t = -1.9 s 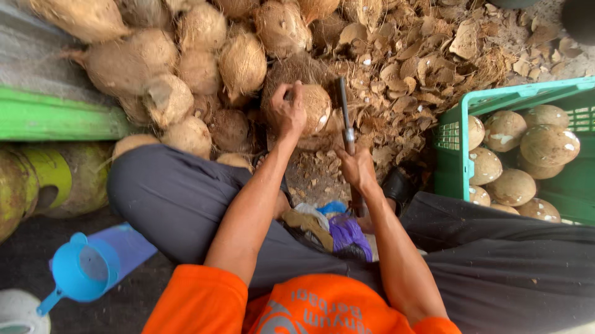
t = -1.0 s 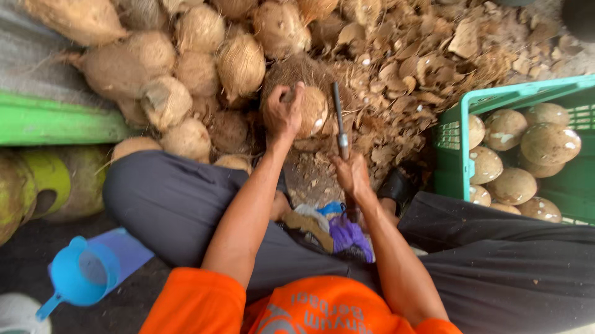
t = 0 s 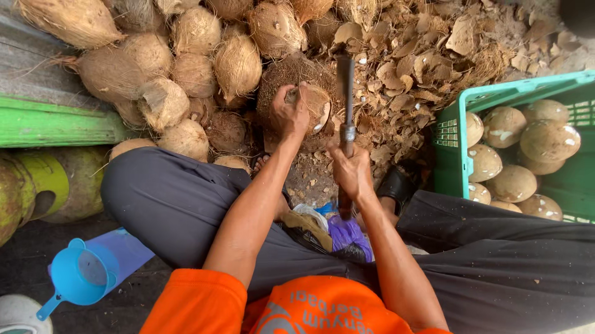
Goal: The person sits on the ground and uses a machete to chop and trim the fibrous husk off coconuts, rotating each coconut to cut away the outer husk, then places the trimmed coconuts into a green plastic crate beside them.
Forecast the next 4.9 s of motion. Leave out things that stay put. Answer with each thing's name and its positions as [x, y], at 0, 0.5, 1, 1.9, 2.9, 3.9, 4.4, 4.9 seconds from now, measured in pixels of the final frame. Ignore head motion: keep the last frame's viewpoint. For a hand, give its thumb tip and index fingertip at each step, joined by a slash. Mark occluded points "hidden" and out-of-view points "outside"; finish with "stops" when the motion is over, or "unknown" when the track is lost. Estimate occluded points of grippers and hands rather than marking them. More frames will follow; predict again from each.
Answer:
machete with wooden handle: [348, 128] [345, 132] [342, 132] [373, 109] [336, 124] [348, 130] [343, 128] [337, 135]
left hand: [303, 79]/[297, 88] [298, 79]/[286, 92] [300, 69]/[296, 86] [291, 70]/[296, 87] [290, 76]/[298, 89] [294, 71]/[299, 90] [298, 74]/[297, 86] [302, 77]/[302, 83]
right hand: [331, 145]/[337, 160] [335, 152]/[342, 155] [327, 144]/[334, 155] [349, 129]/[351, 141] [325, 142]/[330, 152] [335, 141]/[332, 145] [330, 143]/[336, 158] [324, 149]/[333, 164]

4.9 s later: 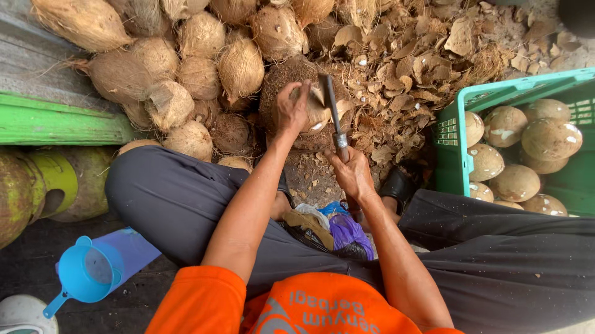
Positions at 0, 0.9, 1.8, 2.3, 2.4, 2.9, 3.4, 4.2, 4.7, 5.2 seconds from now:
machete with wooden handle: [339, 135] [338, 133] [357, 125] [339, 130] [351, 126] [360, 122] [357, 125] [354, 125] [339, 133] [345, 132]
left hand: [304, 79]/[304, 85] [298, 69]/[302, 91] [301, 69]/[304, 93] [301, 76]/[290, 78] [305, 81]/[295, 79] [304, 80]/[295, 77] [300, 81]/[296, 80] [302, 82]/[295, 77] [300, 79]/[303, 88] [302, 80]/[300, 83]
right hand: [326, 150]/[335, 164] [323, 148]/[328, 158] [340, 137]/[347, 155] [325, 146]/[334, 159] [334, 144]/[344, 160] [344, 138]/[350, 149] [332, 140]/[337, 158] [339, 137]/[345, 143] [331, 144]/[331, 158] [331, 143]/[334, 151]

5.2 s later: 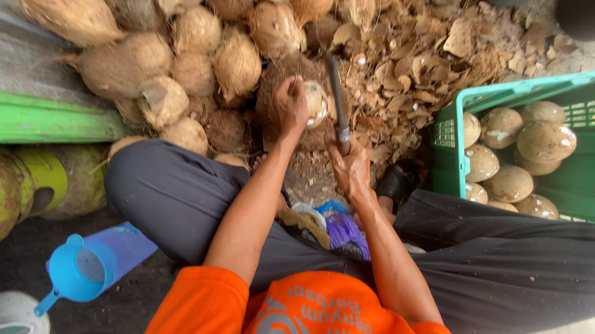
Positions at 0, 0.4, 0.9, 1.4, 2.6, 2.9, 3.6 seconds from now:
machete with wooden handle: [342, 129] [334, 128] [334, 128] [332, 131] [342, 131] [347, 126] [360, 118]
left hand: [300, 74]/[297, 77] [300, 75]/[300, 79] [306, 86]/[291, 80] [306, 92]/[289, 83] [295, 85]/[284, 84] [298, 88]/[286, 86] [306, 91]/[281, 82]
right hand: [328, 140]/[331, 148] [324, 143]/[330, 150] [327, 143]/[335, 159] [329, 147]/[326, 153] [326, 140]/[330, 152] [328, 134]/[331, 150] [345, 132]/[350, 145]

